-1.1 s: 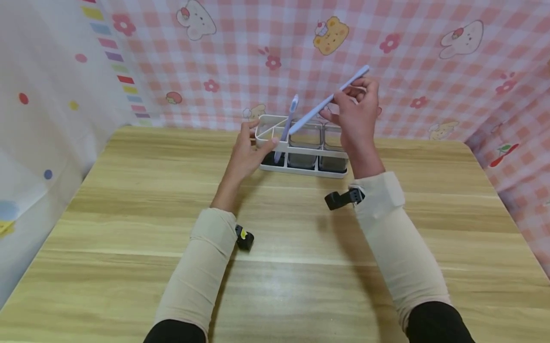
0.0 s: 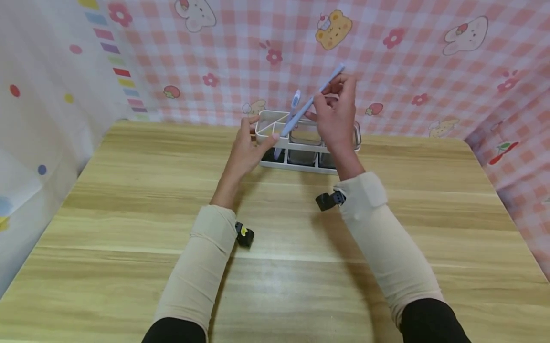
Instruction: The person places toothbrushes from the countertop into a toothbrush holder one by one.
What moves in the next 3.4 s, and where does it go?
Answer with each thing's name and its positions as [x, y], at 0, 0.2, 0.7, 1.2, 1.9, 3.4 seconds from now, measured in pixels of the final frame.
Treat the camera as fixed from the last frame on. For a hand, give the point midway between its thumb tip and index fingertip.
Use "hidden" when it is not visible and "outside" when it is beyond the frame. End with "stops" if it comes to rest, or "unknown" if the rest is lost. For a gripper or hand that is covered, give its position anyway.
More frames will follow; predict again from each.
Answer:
light blue toothbrush: [312, 101] [309, 102] [303, 106] [299, 109] [294, 115] [287, 126]
right hand: [319, 91] [315, 92] [308, 98] [304, 100] [298, 106] [288, 123]

